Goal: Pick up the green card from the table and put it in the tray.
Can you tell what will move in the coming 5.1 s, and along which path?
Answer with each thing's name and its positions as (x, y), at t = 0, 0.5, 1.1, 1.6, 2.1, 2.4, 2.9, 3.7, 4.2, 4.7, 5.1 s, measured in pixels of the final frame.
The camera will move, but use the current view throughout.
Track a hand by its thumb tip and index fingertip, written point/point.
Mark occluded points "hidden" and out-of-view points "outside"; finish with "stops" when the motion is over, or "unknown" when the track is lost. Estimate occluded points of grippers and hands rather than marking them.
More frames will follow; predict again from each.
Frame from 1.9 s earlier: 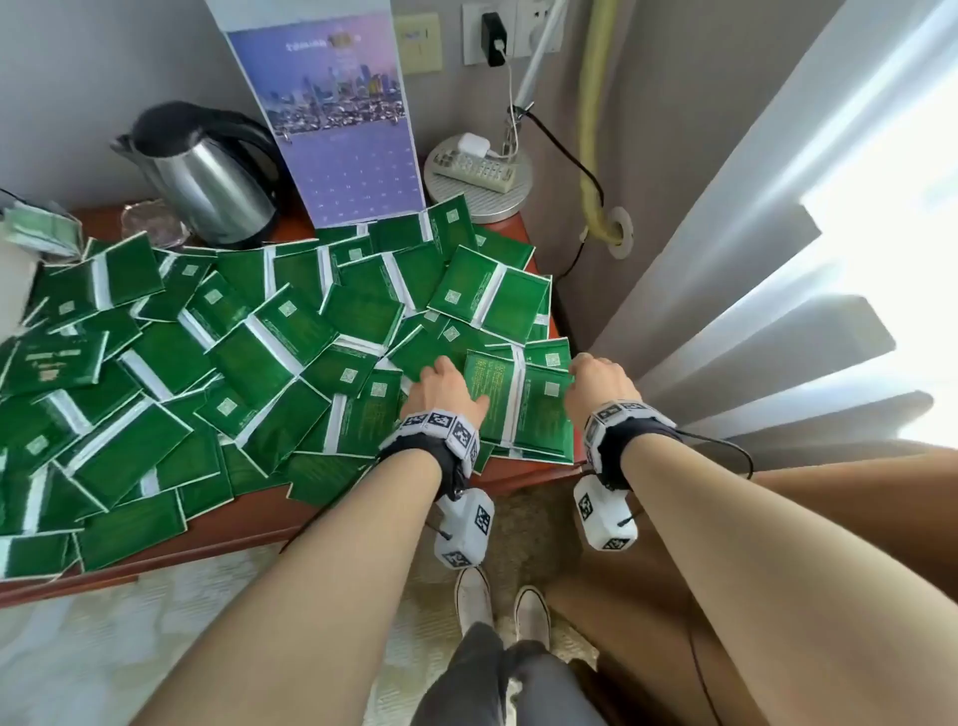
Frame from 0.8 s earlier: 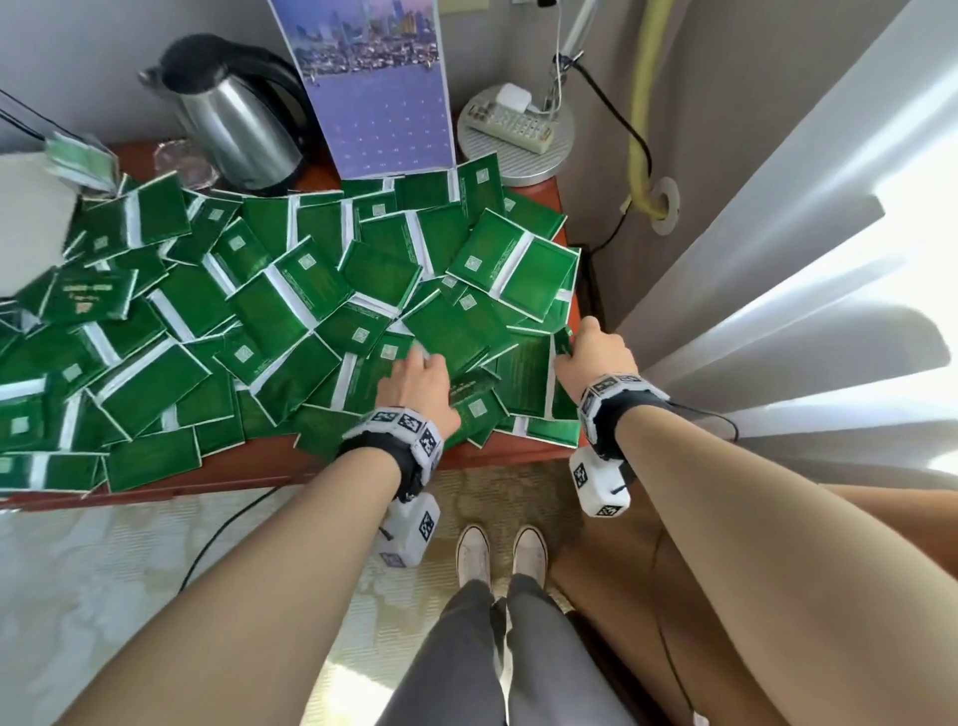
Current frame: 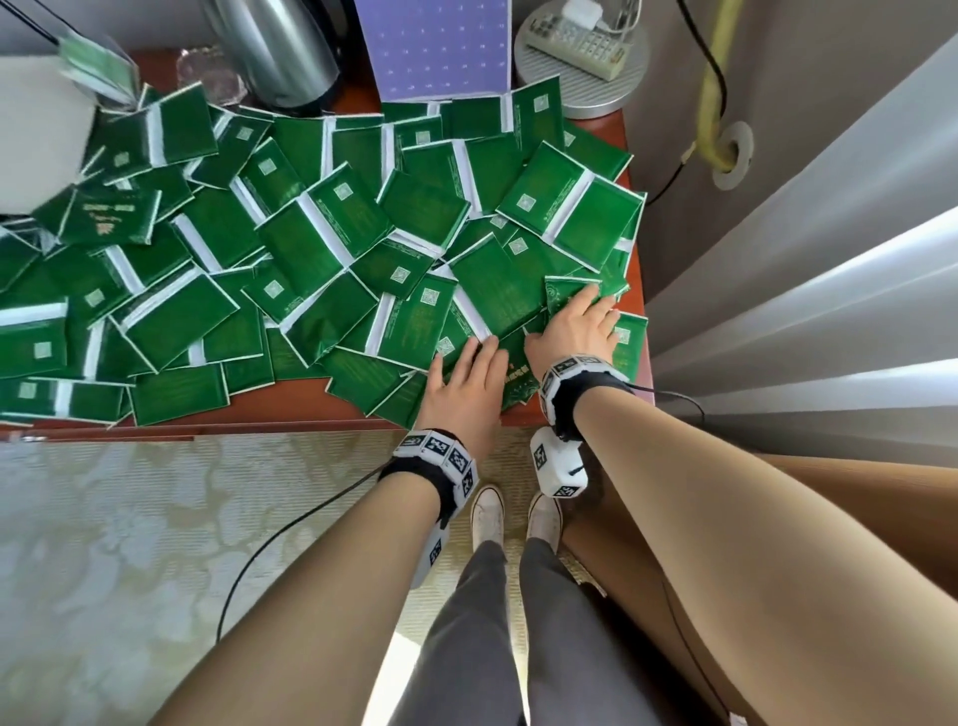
green card: (503, 371) (507, 366) (437, 333) (8, 277) outside outside outside outside outside outside outside
green card: (581, 302) (586, 302) (531, 283) (69, 219) outside outside outside outside outside outside outside
left hand: (485, 403)/(499, 346) (499, 379)/(504, 361) (394, 366)/(424, 284) outside outside outside outside outside outside outside outside
right hand: (533, 339)/(599, 290) (563, 342)/(596, 289) (572, 302)/(548, 270) (138, 243)/(34, 166) outside outside outside outside outside outside (44, 223)/(61, 237)

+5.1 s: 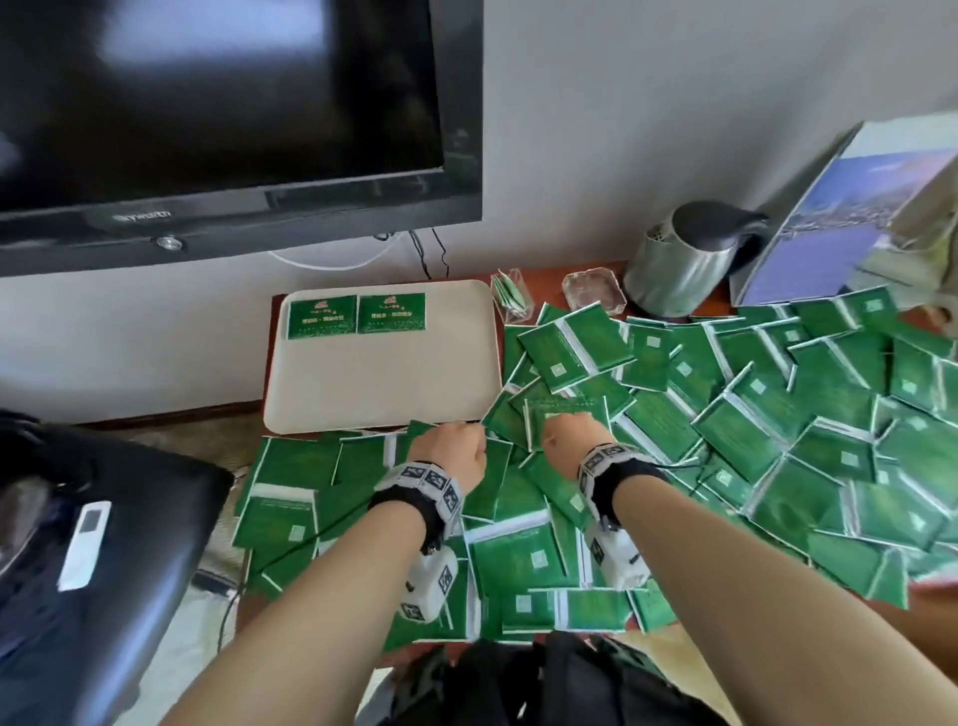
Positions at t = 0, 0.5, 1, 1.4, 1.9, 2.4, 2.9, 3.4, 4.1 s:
green card: (467, 467) (467, 467) (451, 459) (463, 457) (505, 481) (503, 479) (526, 505) (488, 450) (334, 387)
green card: (566, 416) (566, 416) (554, 419) (559, 417) (577, 446) (576, 448) (575, 447) (545, 407) (400, 374)
left hand: (473, 447)/(478, 451) (521, 486)/(523, 479) (493, 489)/(454, 447) (499, 476)/(479, 438) (492, 484)/(464, 449) (481, 480)/(465, 448) (538, 547)/(512, 482) (459, 483)/(467, 426) (304, 415)/(323, 364)
right hand: (560, 439)/(554, 447) (622, 453)/(614, 456) (558, 449)/(541, 403) (583, 435)/(544, 395) (588, 460)/(562, 418) (587, 456)/(578, 419) (583, 450)/(593, 430) (574, 399)/(544, 391) (421, 393)/(414, 363)

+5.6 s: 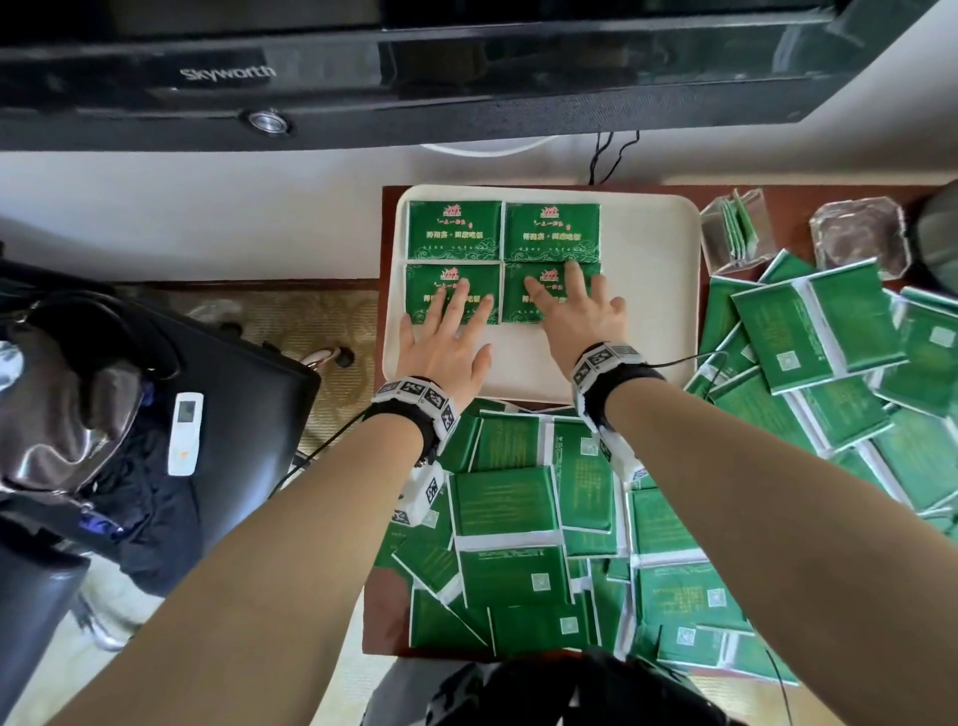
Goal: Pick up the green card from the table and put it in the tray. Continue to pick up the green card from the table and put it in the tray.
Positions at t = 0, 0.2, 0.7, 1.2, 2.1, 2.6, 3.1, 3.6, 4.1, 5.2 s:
left hand: (484, 343)/(485, 295) (485, 344)/(486, 294) (531, 415)/(534, 373) (653, 597)/(649, 597) outside outside outside/(955, 488) outside/(934, 480) outside outside
right hand: (556, 319)/(534, 273) (556, 321)/(532, 272) (641, 386)/(618, 375) (816, 606)/(787, 594) outside outside outside outside outside outside

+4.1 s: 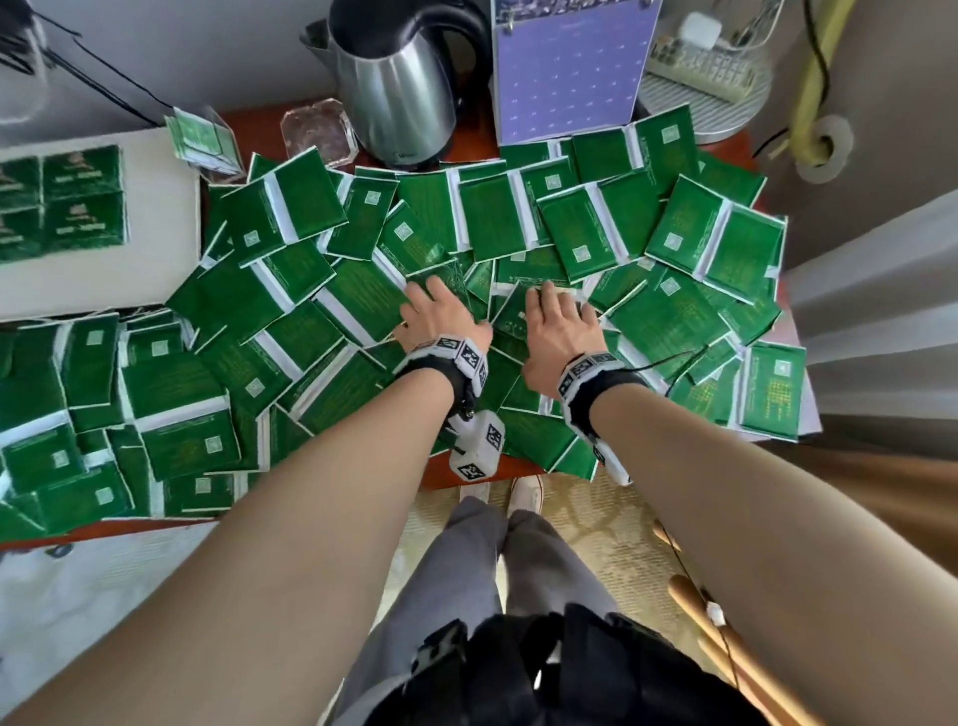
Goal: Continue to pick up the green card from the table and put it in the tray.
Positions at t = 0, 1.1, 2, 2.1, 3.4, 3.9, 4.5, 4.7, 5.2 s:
green card: (442, 292) (383, 234) (2, 307) outside (6, 295) (13, 297) (16, 294) (18, 293) (21, 287)
green card: (531, 311) (456, 240) (42, 294) (25, 292) (82, 279) stops
left hand: (485, 325)/(430, 287) (335, 273)/(378, 210) outside outside (19, 311)/(26, 282) (26, 318)/(26, 282) (25, 316)/(24, 280) (33, 317)/(31, 281) (6, 292)/outside
right hand: (528, 366)/(535, 287) (509, 267)/(465, 209) (92, 310)/(32, 264) (76, 311)/(13, 263) (67, 316)/(73, 281) (65, 319)/(61, 281) (81, 310)/(72, 280) (78, 309)/(71, 279) (58, 290)/(50, 239)

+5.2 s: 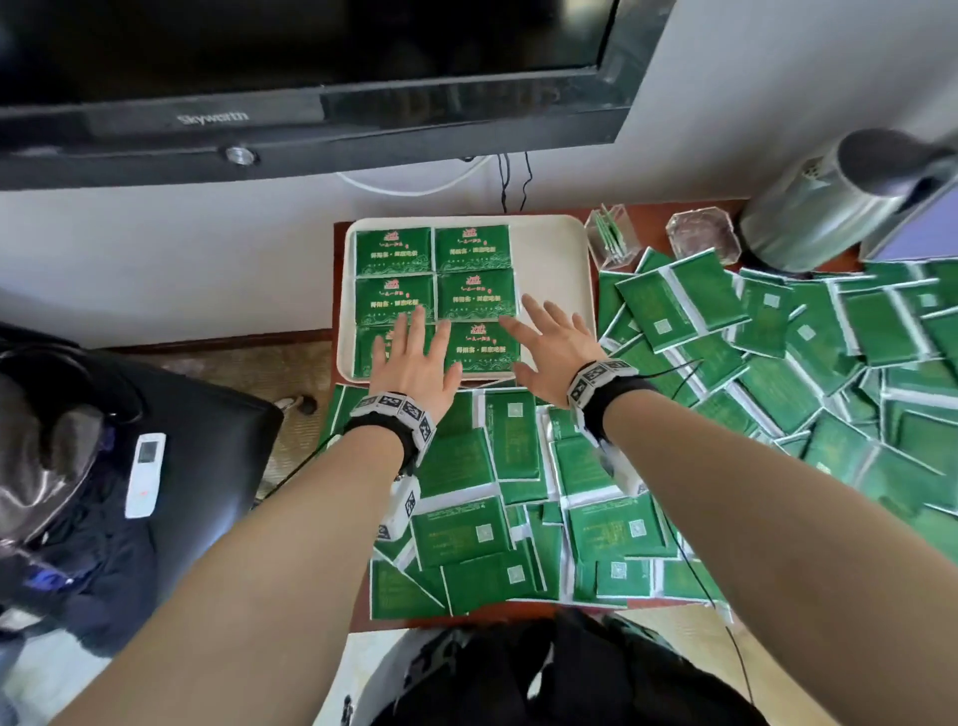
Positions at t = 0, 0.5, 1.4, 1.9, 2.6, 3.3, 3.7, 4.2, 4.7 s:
green card: hidden hidden (860, 473) (859, 469) (867, 455) (836, 450) (838, 447) (843, 410) (612, 405)
green card: hidden outside outside (947, 457) outside (936, 436) (947, 432) (907, 381) (657, 336)
left hand: (456, 359)/(443, 315) (666, 414)/(653, 388) (829, 468)/(774, 438) (821, 477)/(775, 453) (824, 455)/(808, 435) (831, 506)/(841, 425) (837, 496)/(839, 429) (828, 438)/(828, 386) (606, 427)/(578, 384)
right hand: (515, 363)/(505, 314) (796, 441)/(783, 445) outside outside outside (923, 471)/(945, 418) (943, 464)/(953, 415) (939, 405)/(912, 372) (709, 340)/(658, 325)

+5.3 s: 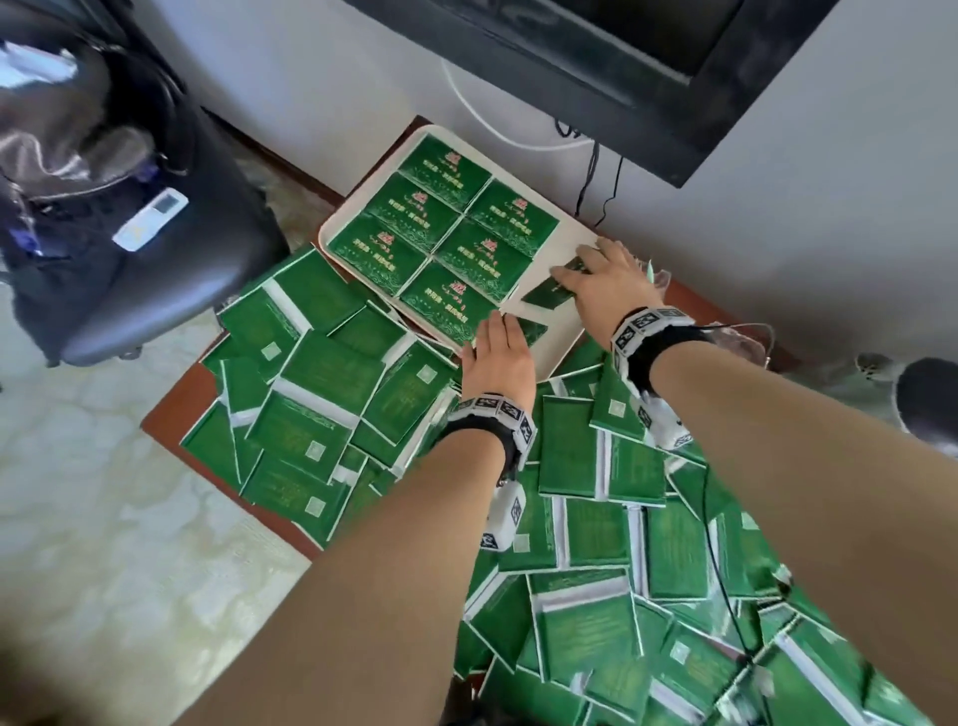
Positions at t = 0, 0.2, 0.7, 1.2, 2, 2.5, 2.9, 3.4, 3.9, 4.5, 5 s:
green card: (516, 332) (526, 342) (519, 346) (523, 343) (526, 342) (528, 349) stops
green card: (560, 284) (553, 291) (569, 286) (577, 277) (585, 275) (581, 295) stops
left hand: (510, 366)/(504, 313) (532, 370)/(520, 312) (569, 373)/(528, 331) (576, 378)/(540, 328) (580, 377)/(551, 331) (603, 519)/(588, 509) (655, 710)/(633, 668) outside outside outside outside
right hand: (590, 293)/(554, 261) (580, 293)/(553, 273) (562, 321)/(528, 288) (581, 316)/(539, 280) (574, 325)/(552, 285) (677, 496)/(658, 491) outside outside outside outside outside

